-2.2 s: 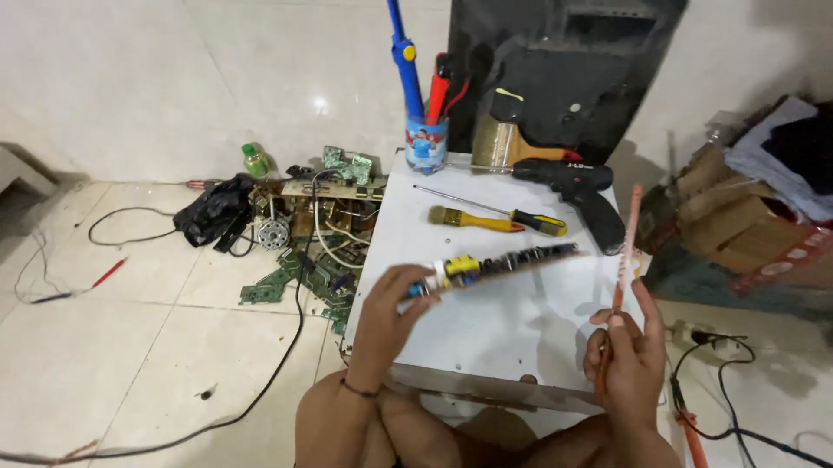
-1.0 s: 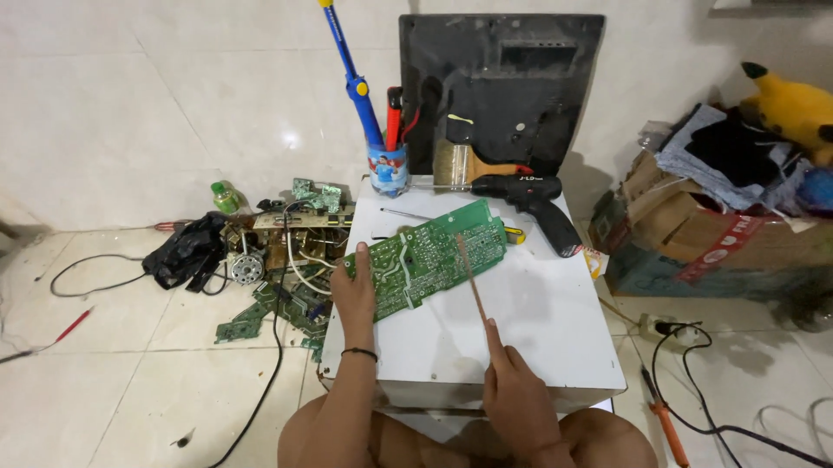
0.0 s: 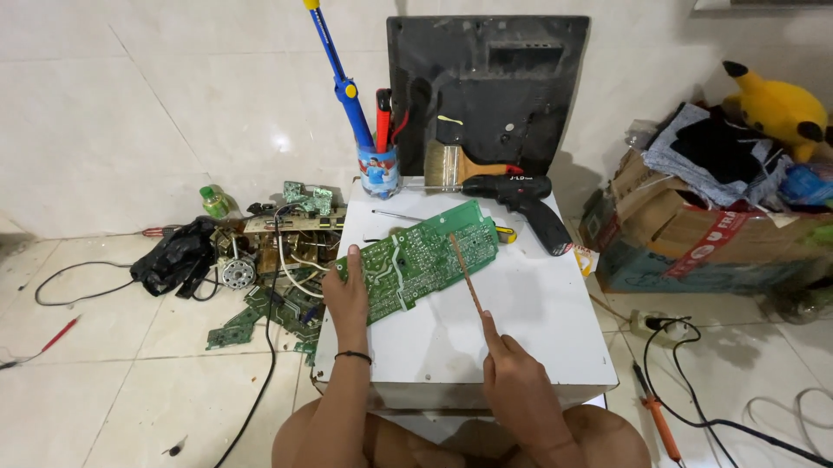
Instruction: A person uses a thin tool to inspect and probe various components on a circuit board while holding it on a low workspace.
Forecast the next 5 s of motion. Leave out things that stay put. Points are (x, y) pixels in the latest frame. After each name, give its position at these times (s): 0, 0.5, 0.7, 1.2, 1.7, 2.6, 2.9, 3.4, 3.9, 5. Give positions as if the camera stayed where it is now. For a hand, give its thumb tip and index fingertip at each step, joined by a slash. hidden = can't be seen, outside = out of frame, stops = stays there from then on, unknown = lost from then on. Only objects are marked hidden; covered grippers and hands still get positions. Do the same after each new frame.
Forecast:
green and brown circuit board: (414, 261) (414, 261) (412, 261) (413, 261) (410, 263) (449, 290) (455, 308) (450, 309) (452, 304) (450, 299)
orange hacksaw blade: (472, 289) (472, 278) (469, 274) (493, 260) (474, 263) (568, 300) (545, 327) (517, 329) (469, 354) (457, 373)
left hand: (354, 250)/(354, 284) (352, 249)/(355, 282) (351, 248)/(347, 285) (351, 249)/(349, 287) (348, 247)/(352, 284) (412, 339)/(407, 321) (424, 378)/(423, 346) (425, 348)/(393, 302) (426, 337)/(404, 295) (421, 341)/(408, 298)
right hand: (492, 364)/(487, 315) (493, 348)/(485, 302) (490, 348)/(486, 302) (506, 338)/(503, 290) (487, 332)/(486, 293) (569, 374)/(572, 328) (562, 402)/(558, 359) (535, 418)/(533, 372) (508, 440)/(500, 389) (481, 464)/(474, 436)

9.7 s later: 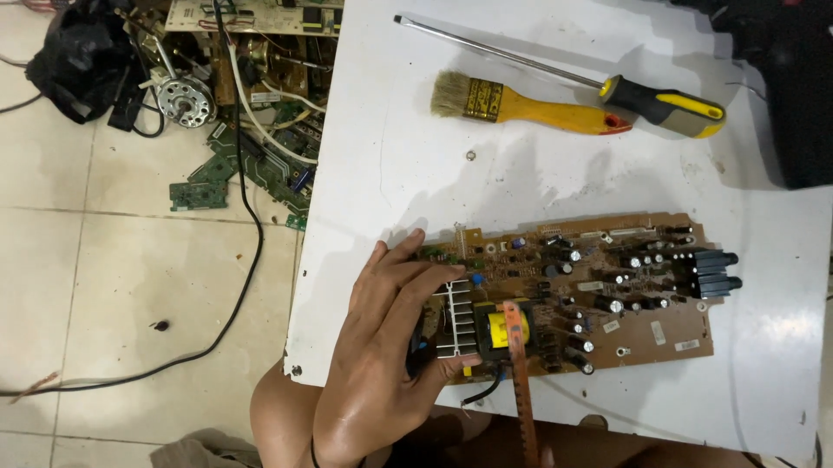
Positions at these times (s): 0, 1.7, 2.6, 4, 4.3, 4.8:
green and brown circuit board: (560, 299) (573, 341) (562, 363) (549, 368) stops
orange hacksaw blade: hidden (521, 299) (509, 296) (514, 397) (508, 290) (520, 310)
left hand: (482, 358)/(462, 275) (475, 375)/(464, 296) (469, 385)/(455, 314) (467, 393)/(454, 322) (468, 392)/(458, 326) (471, 394)/(460, 326)

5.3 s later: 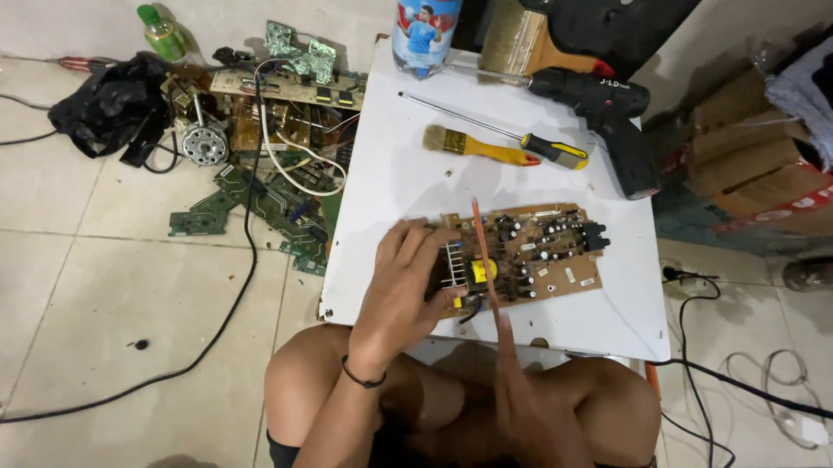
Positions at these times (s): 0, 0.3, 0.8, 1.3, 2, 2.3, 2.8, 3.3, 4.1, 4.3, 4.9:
green and brown circuit board: (509, 257) (511, 258) (509, 261) (505, 260) (504, 250) (501, 243) (480, 244) (520, 245) (504, 256) stops
orange hacksaw blade: (488, 269) (486, 260) (479, 239) (474, 226) (469, 257) (482, 250) (496, 276) (486, 268) (479, 237) (466, 223) (472, 232)
left hand: (459, 295)/(456, 234) (460, 293)/(454, 233) (462, 294)/(455, 234) (461, 293)/(454, 234) (452, 294)/(444, 228) (448, 294)/(434, 223) (434, 281)/(425, 226) (475, 288)/(452, 234) (463, 292)/(435, 231) stops
right hand: (504, 378)/(509, 342) (508, 370)/(513, 342) (503, 335)/(508, 312) (504, 332)/(497, 270) (502, 386)/(507, 316) (488, 375)/(504, 297) (509, 391)/(502, 322) (508, 374)/(504, 301) (516, 352)/(505, 274) (514, 345)/(496, 265) (517, 351)/(502, 277)

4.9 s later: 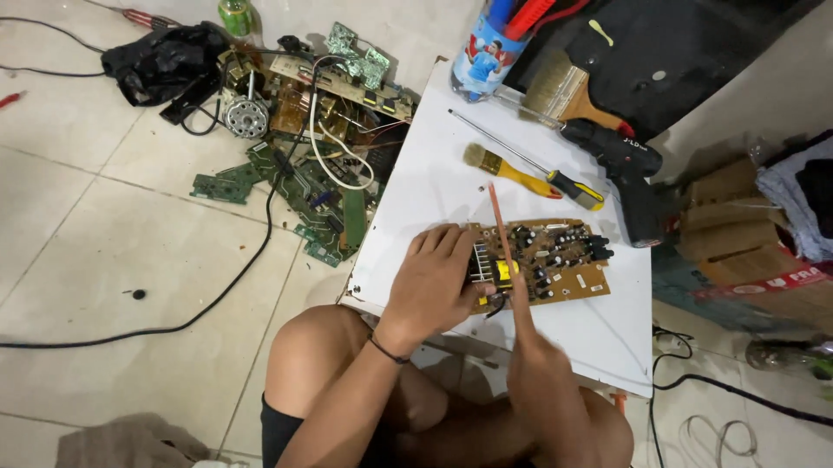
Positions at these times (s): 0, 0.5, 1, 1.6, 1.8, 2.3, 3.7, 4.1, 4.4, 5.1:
orange hacksaw blade: (504, 242) (498, 227) (499, 226) (498, 227) (518, 304) (510, 290) (501, 239) (511, 288) (499, 228) (506, 252)
right hand: (525, 355)/(525, 285) (515, 342)/(519, 268) (513, 338)/(518, 263) (507, 332)/(518, 254) (515, 371)/(521, 298) (520, 391)/(527, 331) (511, 354)/(519, 281) (521, 381)/(525, 335) (509, 333)/(516, 264) (518, 365)/(521, 295)

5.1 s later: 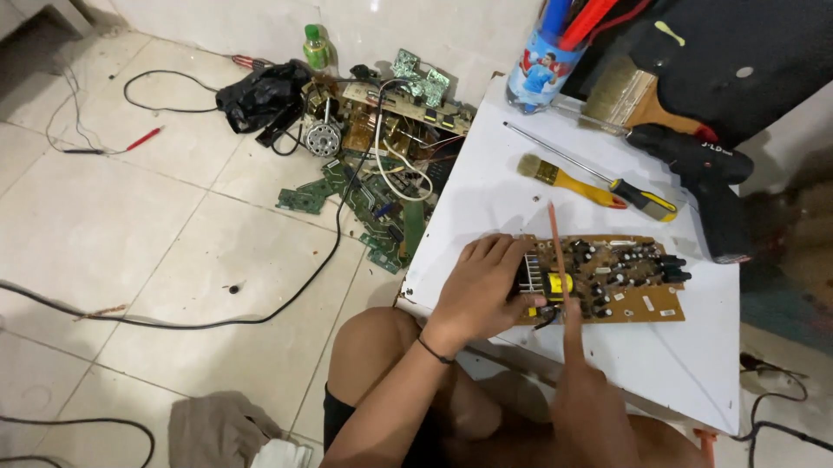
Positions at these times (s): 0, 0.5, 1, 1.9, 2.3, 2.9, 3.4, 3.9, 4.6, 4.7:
orange hacksaw blade: (560, 263) (555, 254) (551, 241) (563, 299) (561, 305) (562, 313) (560, 300) (559, 294) (555, 292) (553, 271)
right hand: (572, 383)/(576, 308) (567, 372)/(571, 296) (565, 360)/(571, 289) (571, 392)/(576, 317) (565, 415)/(577, 354) (571, 383)/(606, 382) (567, 413)/(578, 351) (562, 407)/(576, 346) (576, 402)/(581, 391) (559, 398)/(566, 321)

